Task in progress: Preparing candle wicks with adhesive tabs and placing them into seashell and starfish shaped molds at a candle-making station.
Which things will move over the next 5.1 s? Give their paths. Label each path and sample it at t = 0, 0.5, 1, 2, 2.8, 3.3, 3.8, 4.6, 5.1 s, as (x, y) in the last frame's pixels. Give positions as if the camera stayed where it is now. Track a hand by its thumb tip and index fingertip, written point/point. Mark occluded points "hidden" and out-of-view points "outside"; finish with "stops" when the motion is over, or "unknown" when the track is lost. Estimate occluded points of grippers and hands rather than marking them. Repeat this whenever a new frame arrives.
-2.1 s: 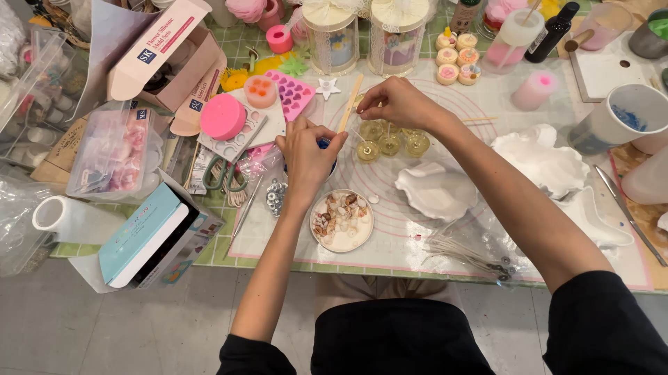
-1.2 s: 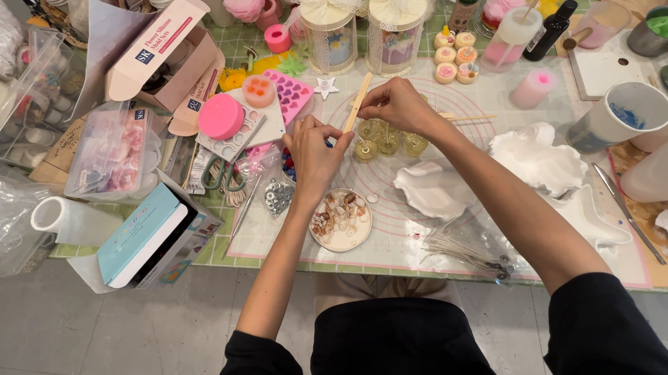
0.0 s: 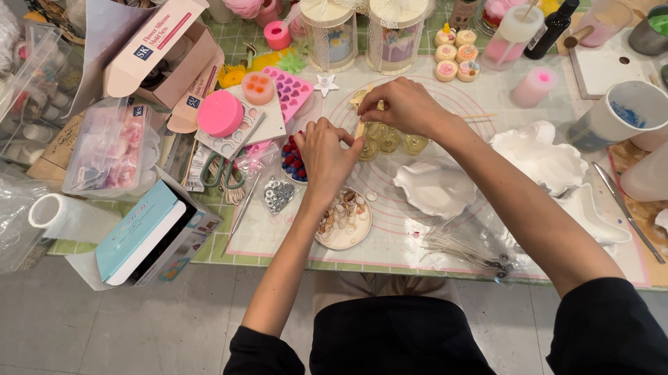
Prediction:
left hand: (362, 142)/(351, 144) (367, 146)/(354, 150) (368, 149)/(353, 153) (361, 148)/(349, 149) (341, 130)/(334, 125) (336, 126)/(331, 122) (339, 135)/(334, 132) (342, 138)/(335, 135) (347, 143)/(339, 140)
right hand: (366, 120)/(362, 114) (364, 118)/(361, 114) (364, 113)/(362, 106) (366, 120)/(362, 114) (365, 119)/(364, 115) (363, 117)/(362, 113) (364, 119)/(363, 113) (365, 104)/(367, 96) (356, 118)/(354, 112)

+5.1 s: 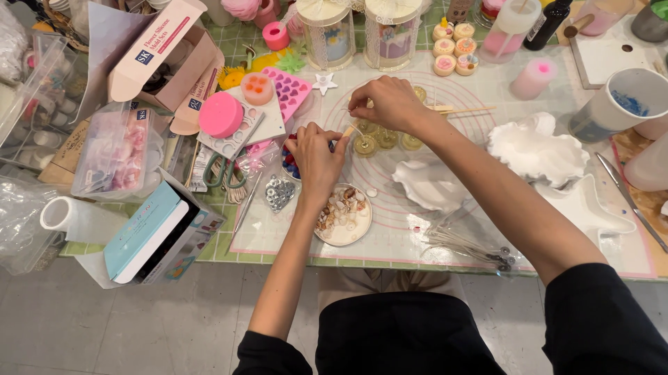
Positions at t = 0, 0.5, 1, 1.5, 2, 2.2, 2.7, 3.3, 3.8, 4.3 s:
wooden wick-holder stick: (353, 126) (359, 127) (362, 129) (362, 133) (362, 134) (362, 133) (361, 133) (365, 121) stops
left hand: (348, 140)/(341, 137) (356, 146)/(348, 144) (360, 150)/(351, 148) (361, 151)/(351, 151) (362, 151)/(351, 151) (363, 152)/(351, 152) (361, 148)/(348, 153) (357, 144)/(342, 141) (357, 146)/(345, 147) (355, 147)/(345, 147)
right hand: (357, 115)/(355, 109) (361, 111)/(359, 107) (361, 111)/(361, 107) (364, 123)/(363, 115) (366, 120)/(365, 117) (367, 120)/(364, 117) (364, 122)/(363, 119) (385, 76)/(384, 71) (387, 90)/(385, 87) (386, 93)/(385, 88)

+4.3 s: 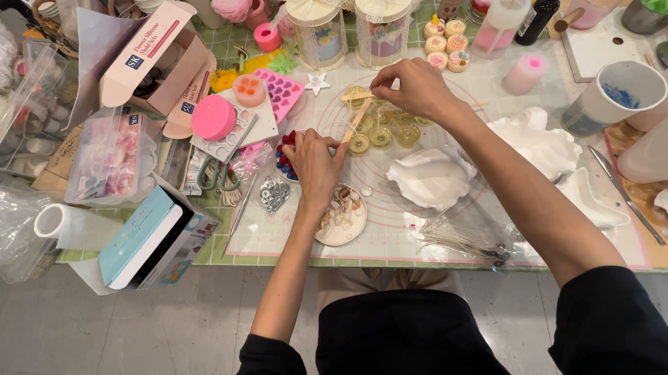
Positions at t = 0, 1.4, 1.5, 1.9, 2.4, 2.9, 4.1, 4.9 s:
left hand: (347, 146)/(337, 146) (356, 146)/(344, 144) (356, 146)/(344, 143) (355, 146)/(344, 144) (338, 122)/(344, 108) (335, 121)/(346, 118) (326, 143)/(327, 118) (351, 96)/(345, 89)
right hand: (377, 91)/(376, 87) (359, 116)/(358, 112) (360, 117)/(359, 111) (361, 117)/(359, 112) (362, 119)/(359, 114) (363, 120)/(360, 115) (373, 102)/(365, 101) (414, 66)/(396, 65)

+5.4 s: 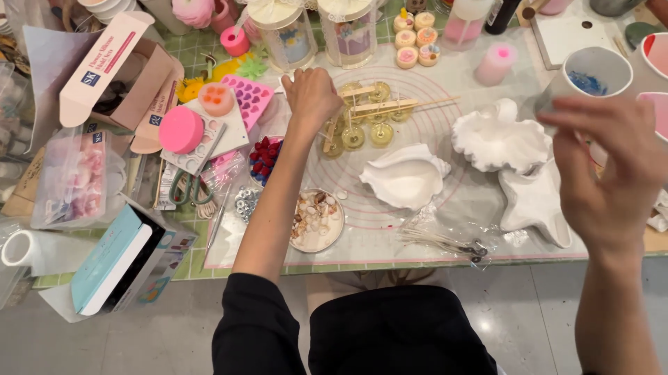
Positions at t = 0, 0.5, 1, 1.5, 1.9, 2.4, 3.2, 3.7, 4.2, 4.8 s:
clear plastic bag of candle wicks: (446, 237) (446, 237) (446, 237) (446, 237) (446, 237) (446, 237) (455, 242) (446, 232) (419, 230) (415, 224)
left hand: (331, 101)/(330, 97) (335, 108)/(327, 101) (336, 110)/(326, 101) (332, 108)/(325, 102) (328, 97)/(324, 96) (312, 157)/(297, 158) (376, 222)/(372, 195) (417, 248)/(405, 232) (385, 219)/(377, 217) (379, 216)/(379, 207)
right hand: (566, 133)/(548, 123) (583, 193)/(573, 185) (579, 201)/(572, 191) (573, 201)/(566, 186) (526, 192)/(522, 178) (480, 199)/(480, 183) (458, 259)/(458, 216) (454, 248)/(457, 219) (430, 254)/(424, 218) (424, 248)/(424, 223)

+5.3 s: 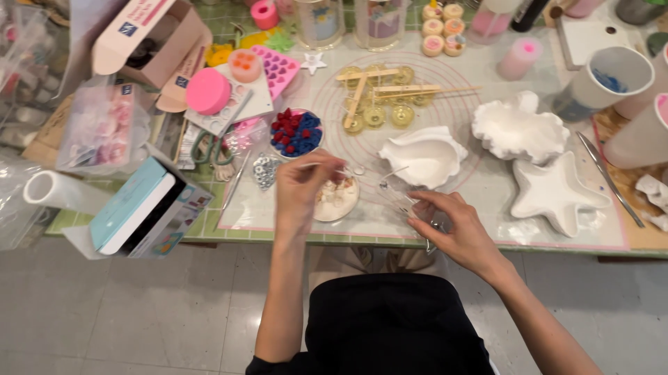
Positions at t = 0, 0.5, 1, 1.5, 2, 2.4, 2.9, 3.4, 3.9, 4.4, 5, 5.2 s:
clear plastic bag of candle wicks: (412, 208) (247, 196) (243, 185) stops
white candle wick with metal tab: (334, 168) (216, 174) (247, 178) (342, 179) (382, 159) (388, 148) (391, 154) (390, 171) (381, 195) (388, 182) (435, 203) (439, 203)
left hand: (333, 163)/(339, 165) (178, 182)/(197, 177) (227, 176)/(243, 172) (344, 192)/(345, 171) (383, 167)/(385, 161) (389, 159)/(387, 158) (391, 158)/(390, 156) (393, 158)/(391, 157) (383, 166)/(386, 170) (395, 179)/(398, 177) (240, 121)/(241, 107) (135, 105)/(140, 94)
right hand: (412, 224)/(410, 195) (246, 203)/(234, 159) (300, 179)/(297, 140) (393, 177)/(382, 164) (399, 190)/(384, 179) (404, 179)/(390, 169) (409, 174)/(399, 164) (395, 194)/(391, 187) (387, 217)/(382, 212) (386, 219)/(386, 212) (428, 216)/(424, 213) (425, 217)/(422, 217)

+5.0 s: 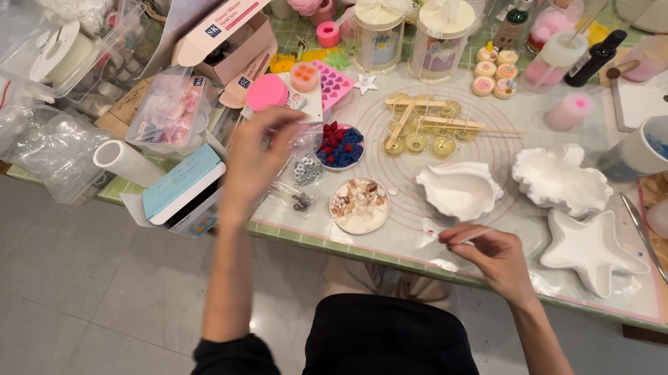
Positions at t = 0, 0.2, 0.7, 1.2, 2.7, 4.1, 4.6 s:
white candle wick with metal tab: (466, 235) (469, 237) (459, 235) (467, 237) (476, 238) (485, 222) (579, 202)
pale lavender paper sheet: (173, 29) (173, 29) (173, 29) (173, 29) (173, 29) (186, 5) outside
left hand: (299, 128)/(302, 115) (213, 99)/(219, 91) (166, 127)/(170, 120) (205, 124)/(205, 116) (253, 107)/(256, 104) (175, 29)/(164, 14) (157, 6)/(161, 8)
right hand: (457, 248)/(453, 244) (453, 249)/(450, 247) (438, 250)/(436, 249) (434, 255)/(432, 252) (442, 253)/(437, 249) (463, 235)/(457, 229) (544, 214)/(542, 208)

